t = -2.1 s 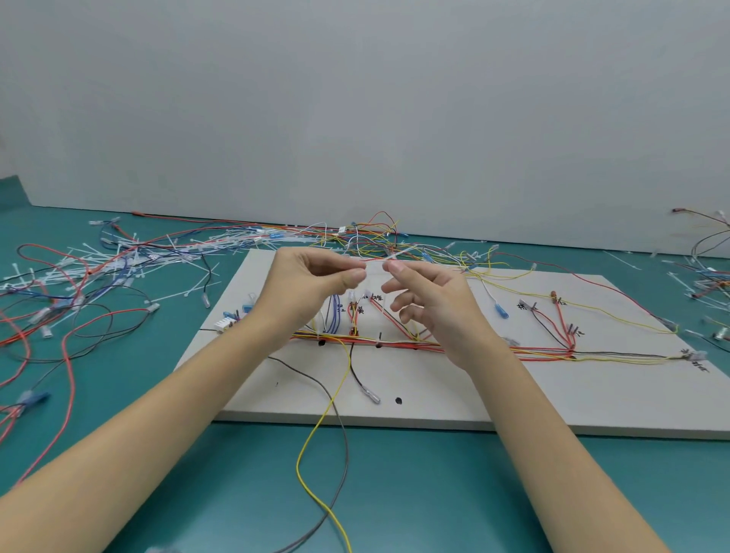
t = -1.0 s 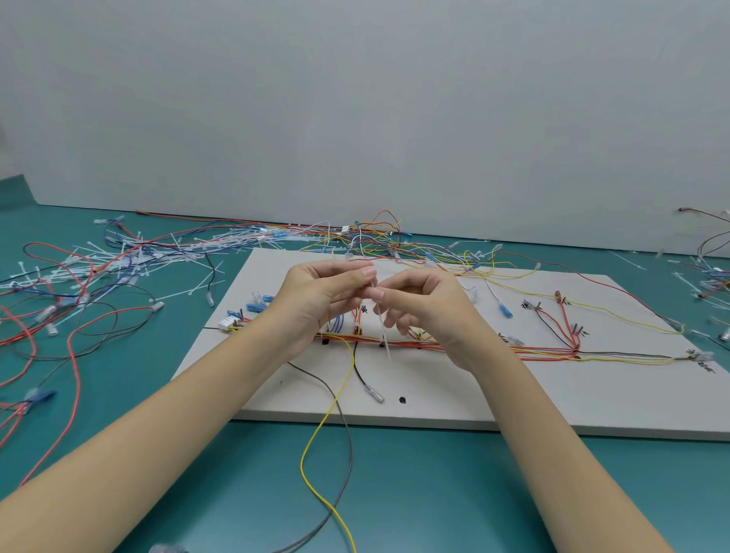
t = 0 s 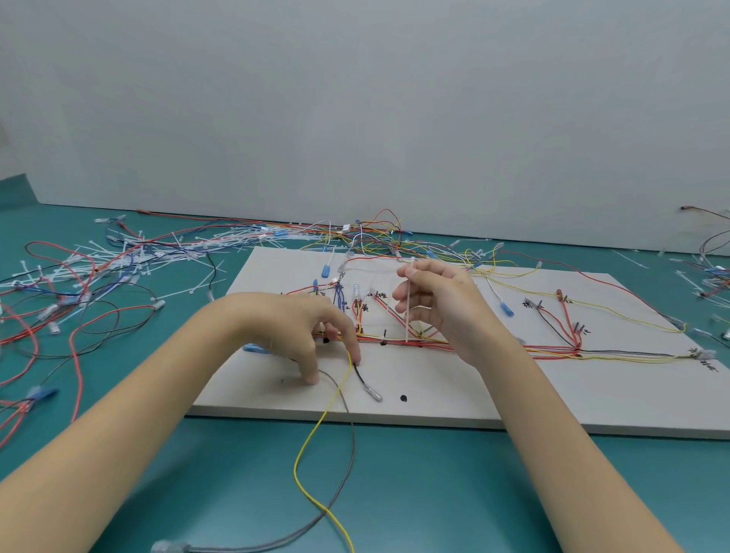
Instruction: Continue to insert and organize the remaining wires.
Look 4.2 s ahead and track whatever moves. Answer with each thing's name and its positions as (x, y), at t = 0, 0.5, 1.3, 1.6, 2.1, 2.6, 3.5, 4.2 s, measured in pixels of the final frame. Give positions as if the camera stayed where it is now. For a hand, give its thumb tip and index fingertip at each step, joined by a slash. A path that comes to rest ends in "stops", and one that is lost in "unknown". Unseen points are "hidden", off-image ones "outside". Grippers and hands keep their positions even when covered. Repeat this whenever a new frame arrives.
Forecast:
yellow and dark brown wire pair: (326, 439) (378, 304) (375, 285) (361, 282) (353, 280) stops
left hand: (320, 376)/(363, 363) (375, 310)/(356, 324) (360, 283)/(358, 295) (339, 275)/(346, 289) (306, 267)/(310, 277) (301, 266)/(294, 272) (312, 269)/(313, 276) (305, 265)/(312, 255)
right hand: (405, 271)/(398, 275) (399, 270)/(399, 287) (375, 300)/(372, 308) (384, 291)/(374, 312) (393, 290)/(381, 306) (409, 285)/(396, 302) (405, 289)/(411, 311) (406, 295)/(397, 307)

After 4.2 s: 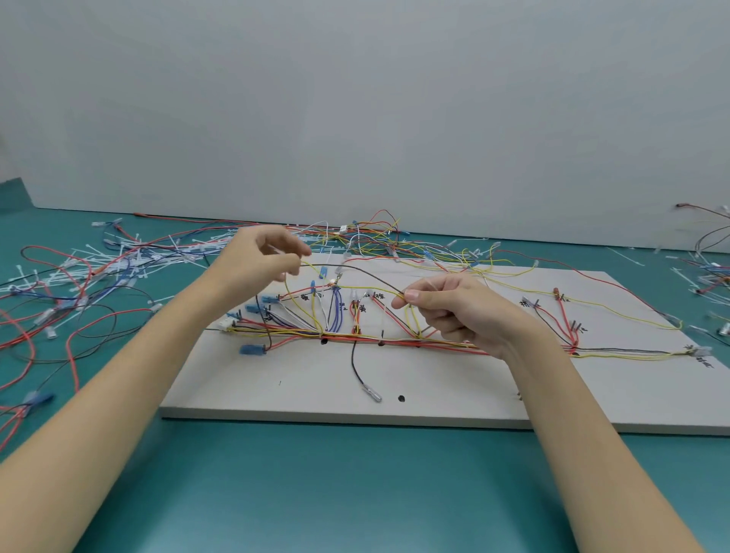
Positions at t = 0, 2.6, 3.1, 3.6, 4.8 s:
white zip tie: hidden (338, 307) (365, 291) (424, 227) (416, 313)
yellow and dark brown wire pair: (348, 277) hidden hidden (371, 349) (411, 365)
right hand: (403, 295)/(394, 307) (319, 297)/(327, 314) (344, 284)/(365, 312) (429, 220)/(400, 245) (401, 267)/(384, 267)

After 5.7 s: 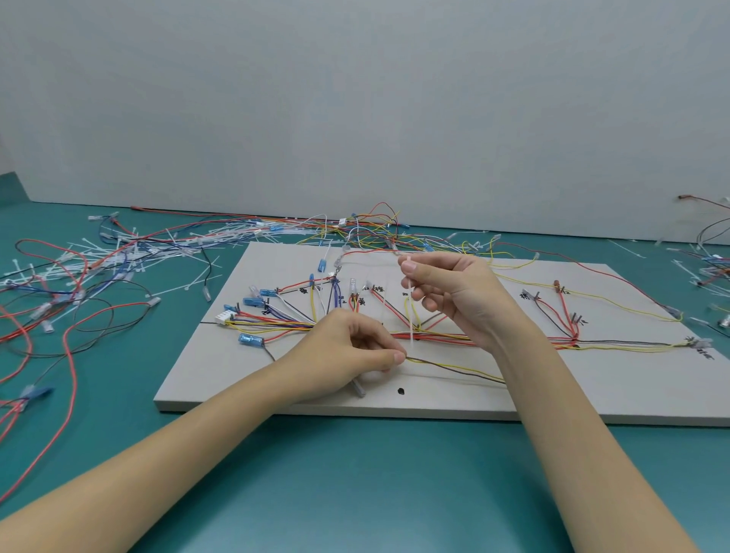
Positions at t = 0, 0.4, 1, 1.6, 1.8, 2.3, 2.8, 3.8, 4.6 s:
white zip tie: (411, 310) (415, 306) (400, 326) (395, 345) (397, 349) (396, 355) (401, 354) (401, 357) (400, 366)
yellow and dark brown wire pair: (408, 358) (408, 358) (409, 355) (407, 373) (408, 376) stops
left hand: (400, 357)/(402, 358) (402, 356)/(406, 355) (400, 350)/(413, 346) (391, 378)/(411, 371) (406, 396)/(412, 375) (416, 411)/(410, 379) (408, 365)/(402, 377) (415, 357)/(409, 373) (410, 351)/(408, 375)
right hand: (402, 266)/(397, 266) (412, 261)/(410, 265) (395, 296)/(394, 295) (385, 318)/(388, 324) (388, 322)/(391, 330) (387, 332)/(392, 341) (393, 336)/(399, 341) (391, 339)/(401, 347) (389, 344)/(396, 352)

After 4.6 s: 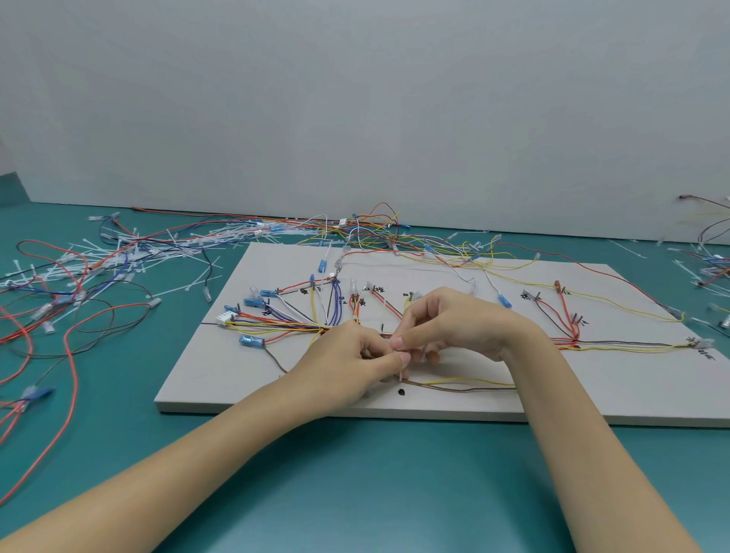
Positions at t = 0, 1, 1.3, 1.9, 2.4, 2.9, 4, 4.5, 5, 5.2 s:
yellow and dark brown wire pair: (408, 382) (409, 380) (409, 378) (409, 376) (407, 363) (406, 362) (407, 360) (409, 364) (410, 365) (410, 373)
left hand: (411, 352)/(408, 376) (409, 352)/(407, 371) (408, 350)/(407, 370) (407, 350)/(405, 369) (405, 340)/(395, 346) (401, 338)/(396, 349) (403, 340)/(401, 346) (407, 352)/(402, 353) (407, 353)/(399, 358) (409, 362)/(403, 366)
right hand: (390, 345)/(396, 353) (391, 343)/(397, 352) (392, 345)/(397, 351) (393, 339)/(396, 347) (395, 335)/(399, 345) (393, 332)/(397, 345) (394, 327)/(399, 339) (395, 316)/(402, 328) (393, 341)/(399, 346) (390, 324)/(401, 330)

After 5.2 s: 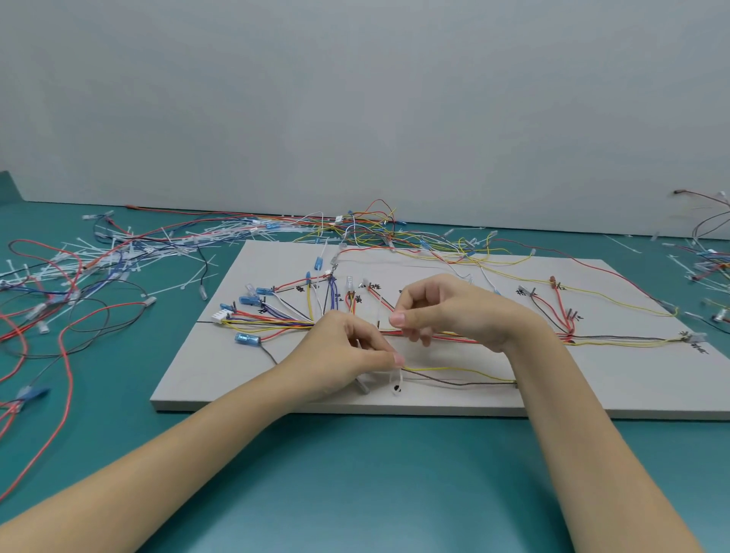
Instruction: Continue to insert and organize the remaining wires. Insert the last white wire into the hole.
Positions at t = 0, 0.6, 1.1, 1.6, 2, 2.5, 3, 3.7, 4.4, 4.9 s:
white zip tie: (397, 367) (394, 369) (397, 340) (399, 351) (397, 349) (394, 345) (395, 352) (405, 353) stops
yellow and dark brown wire pair: (406, 369) (406, 361) (406, 369) (406, 367) (405, 382) (403, 379) (402, 378) (400, 386) stops
left hand: (405, 358)/(399, 362) (403, 351)/(398, 355) (403, 359)/(400, 363) (402, 358)/(399, 361) (404, 372)/(404, 374) (402, 375)/(398, 379) (405, 380)/(396, 376) (178, 282)/(183, 289) (185, 285)/(182, 298) (230, 220)/(233, 226)
right hand: (386, 321)/(396, 327) (388, 340)/(404, 347) (385, 312)/(403, 321) (388, 339)/(408, 347) (385, 329)/(404, 335) (384, 323)/(402, 329) (365, 310)/(377, 335) (380, 279)/(389, 301) (382, 286)/(391, 305) (407, 254)/(402, 267)

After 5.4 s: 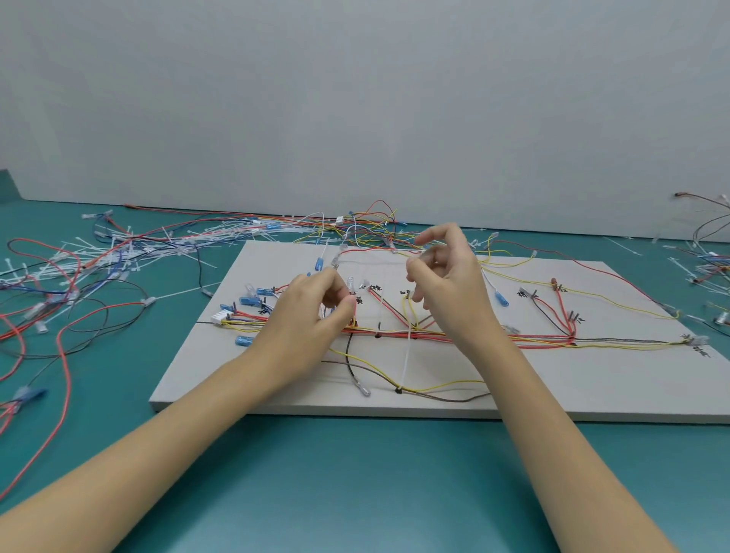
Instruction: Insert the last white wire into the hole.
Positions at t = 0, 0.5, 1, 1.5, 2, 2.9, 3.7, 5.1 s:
white zip tie: (341, 262) (348, 282) (347, 313) (361, 322) (441, 256) (422, 282) (411, 308) (412, 299)
left hand: (353, 296)/(349, 308) (343, 270)/(342, 283) (356, 279)/(358, 281) (371, 300)/(372, 298) (398, 319)/(403, 298) (397, 312)/(411, 311) (405, 313)/(408, 316) (408, 316)/(410, 318)
right hand: (413, 261)/(412, 245) (360, 297)/(357, 296) (361, 280)/(355, 286) (373, 282)/(366, 287) (438, 262)/(428, 260) (424, 284)/(417, 273) (415, 301)/(404, 294) (413, 315)/(404, 307)

